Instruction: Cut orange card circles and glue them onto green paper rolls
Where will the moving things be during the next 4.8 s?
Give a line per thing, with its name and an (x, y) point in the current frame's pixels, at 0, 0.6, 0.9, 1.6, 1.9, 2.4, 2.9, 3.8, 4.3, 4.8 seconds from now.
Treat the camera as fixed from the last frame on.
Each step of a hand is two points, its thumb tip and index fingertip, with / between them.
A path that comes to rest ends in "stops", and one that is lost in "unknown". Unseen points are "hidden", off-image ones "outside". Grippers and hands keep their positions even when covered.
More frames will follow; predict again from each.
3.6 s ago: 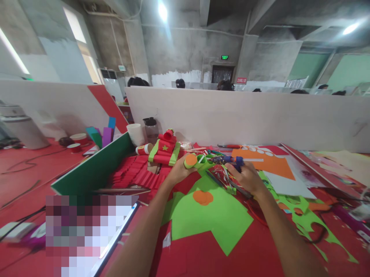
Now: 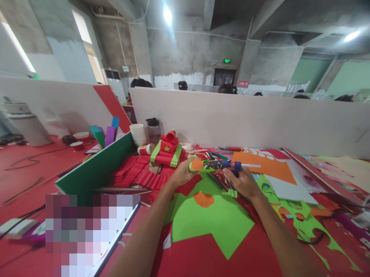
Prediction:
blue hot glue gun: (230, 165) (231, 164) (231, 164) (236, 163) (235, 163) (235, 163) (233, 164) (230, 166) (234, 164) (238, 168)
left hand: (201, 173)/(200, 162) (202, 173)/(201, 163) (201, 173)/(201, 163) (201, 173)/(200, 162) (201, 173)/(200, 162) (202, 172)/(200, 162) (201, 172)/(200, 161) (200, 172)/(199, 161) (200, 171)/(198, 161) (198, 167)/(195, 155)
right hand: (224, 170)/(226, 177) (225, 168)/(228, 177) (225, 168)/(229, 177) (231, 166)/(235, 176) (230, 167)/(233, 175) (229, 167)/(232, 175) (228, 168)/(232, 177) (225, 171)/(229, 179) (235, 170)/(231, 177) (242, 178)/(236, 168)

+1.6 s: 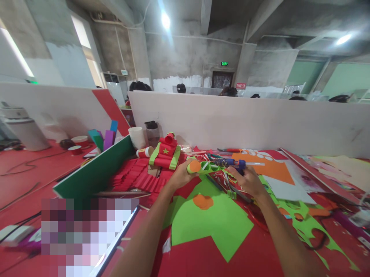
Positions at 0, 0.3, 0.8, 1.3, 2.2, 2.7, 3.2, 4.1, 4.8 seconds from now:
blue hot glue gun: (234, 164) (233, 164) (232, 164) (231, 165) (227, 168) (231, 165) (236, 170) (230, 177) (229, 182)
left hand: (200, 175)/(199, 164) (200, 174)/(199, 164) (201, 174)/(199, 164) (200, 174)/(199, 163) (199, 174)/(198, 163) (199, 173)/(197, 163) (197, 169)/(193, 157) stops
right hand: (229, 168)/(234, 177) (228, 168)/(232, 177) (227, 168)/(230, 176) (226, 169)/(231, 178) (223, 172)/(228, 180) (233, 171)/(230, 179) (241, 179)/(235, 170) (228, 185)/(228, 183) (197, 205)/(194, 198)

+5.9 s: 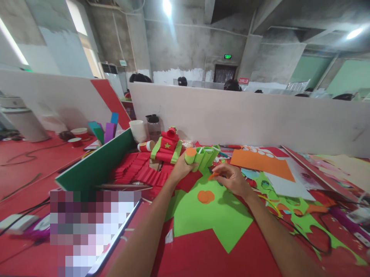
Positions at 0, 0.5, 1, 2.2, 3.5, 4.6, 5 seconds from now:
orange card circle: (214, 175) (213, 158) (204, 156) stops
right hand: (213, 179)/(213, 174) (214, 154)/(215, 154) (202, 151)/(204, 152) (207, 154)/(205, 148) (199, 157)/(200, 152) (205, 161)/(200, 151) (206, 155)/(203, 152)

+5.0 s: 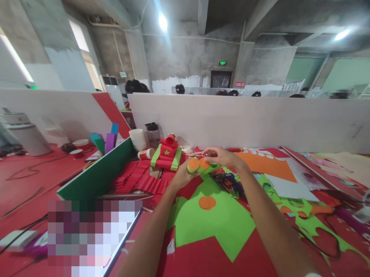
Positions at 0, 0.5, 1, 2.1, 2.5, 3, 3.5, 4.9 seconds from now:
orange card circle: (204, 163) (204, 164) (204, 163) (204, 163) (204, 163) (203, 162) (203, 161) (192, 157)
left hand: (201, 174)/(198, 164) (201, 174)/(199, 163) (201, 174)/(199, 163) (201, 174)/(198, 163) (201, 174)/(199, 164) (201, 174)/(199, 163) (200, 174)/(198, 165) (194, 166)/(184, 147)
right hand: (205, 160)/(202, 157) (204, 160)/(203, 157) (207, 165)/(203, 158) (214, 149)/(214, 154) (209, 153)/(212, 154) (208, 150)/(219, 157) (205, 171)/(202, 166) (207, 165)/(203, 157)

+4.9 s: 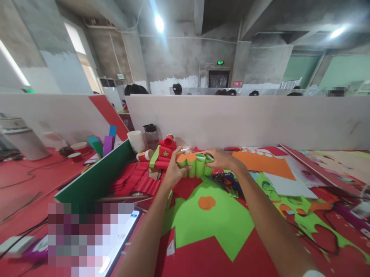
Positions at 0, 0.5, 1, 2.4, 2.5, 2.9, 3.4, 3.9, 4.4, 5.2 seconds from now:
bundle of green paper rolls: (195, 165) (193, 165) (195, 165) (196, 162) (195, 161) (192, 158) (192, 157) (191, 156) (191, 157) (199, 165)
blue hot glue gun: (230, 180) (230, 180) (230, 180) (229, 174) (229, 173) (233, 166) (236, 164) (233, 168) (237, 166) (234, 156)
orange card circle: (191, 158) (190, 160) (191, 160) (193, 157) (192, 156) (188, 153) (188, 152) (187, 150) (187, 151) (197, 163)
left hand: (192, 166)/(182, 148) (190, 170)/(186, 162) (191, 171)/(186, 166) (192, 168)/(187, 165) (191, 167)/(187, 163) (190, 165)/(185, 162) (191, 164)/(185, 161) (190, 163)/(184, 159) (189, 163)/(184, 160) (196, 171)/(192, 163)
right hand: (206, 165)/(201, 157) (204, 168)/(197, 158) (231, 182)/(238, 181) (227, 182)/(233, 182) (228, 181)/(231, 179) (234, 177)/(234, 175) (240, 175)/(239, 175) (237, 176)/(239, 179) (240, 174)/(243, 175) (233, 168)/(230, 166)

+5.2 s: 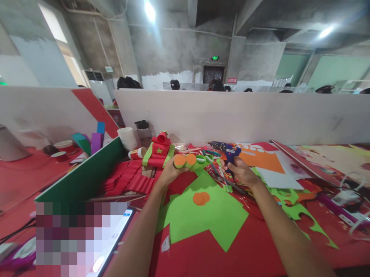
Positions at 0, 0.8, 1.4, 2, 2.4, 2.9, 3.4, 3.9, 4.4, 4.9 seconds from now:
blue hot glue gun: (227, 152) (224, 159) (223, 159) (225, 157) (226, 157) (227, 156) (227, 156) (227, 157) (225, 158) (224, 159)
right hand: (227, 164)/(224, 162) (217, 163)/(218, 166) (217, 162)/(219, 168) (219, 161)/(222, 168) (221, 160)/(223, 166) (222, 160)/(223, 164) (222, 160)/(223, 163) (222, 160)/(223, 165) stops

